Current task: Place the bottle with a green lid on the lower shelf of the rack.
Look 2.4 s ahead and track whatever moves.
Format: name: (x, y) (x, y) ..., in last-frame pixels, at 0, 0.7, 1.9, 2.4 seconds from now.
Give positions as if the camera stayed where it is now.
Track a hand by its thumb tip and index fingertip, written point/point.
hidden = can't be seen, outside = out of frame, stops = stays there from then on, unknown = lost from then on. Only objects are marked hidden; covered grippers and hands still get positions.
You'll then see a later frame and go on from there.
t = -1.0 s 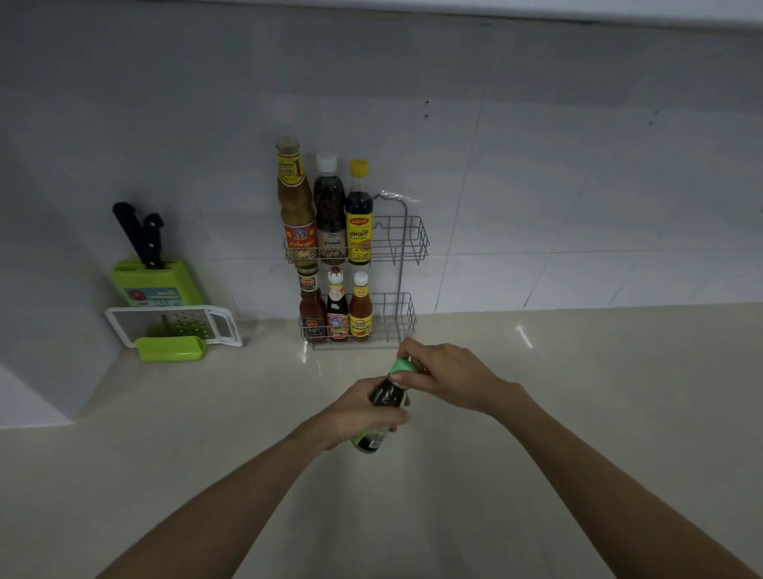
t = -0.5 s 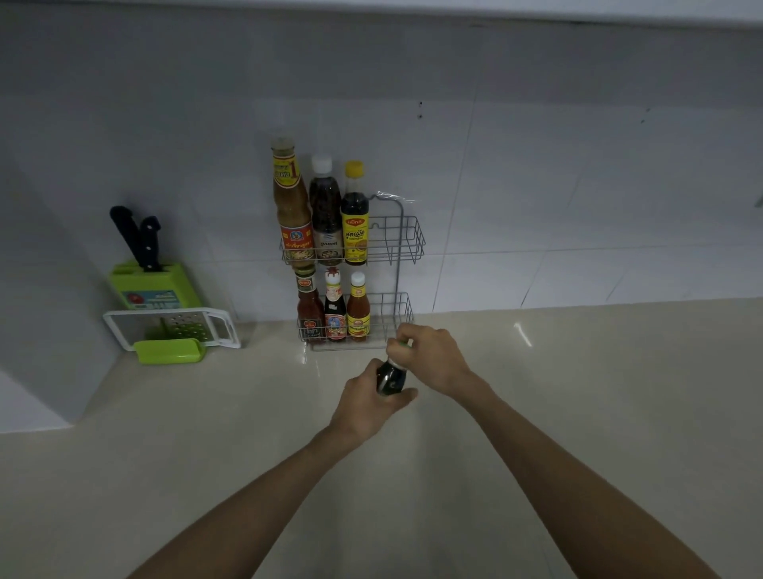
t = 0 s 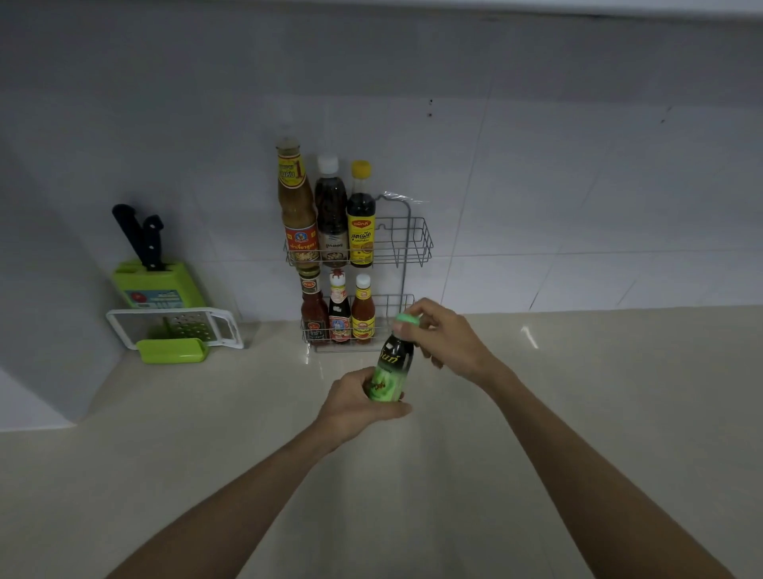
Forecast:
small dark sauce bottle with green lid: (392, 359) (398, 299) (384, 318) (384, 318)
left hand: (414, 410)/(398, 392) (384, 334)/(366, 304) (378, 336)/(358, 301) (365, 324)/(357, 311)
right hand: (394, 327)/(402, 327) (393, 306)/(399, 287) (398, 330)/(397, 294) (388, 331)/(397, 300)

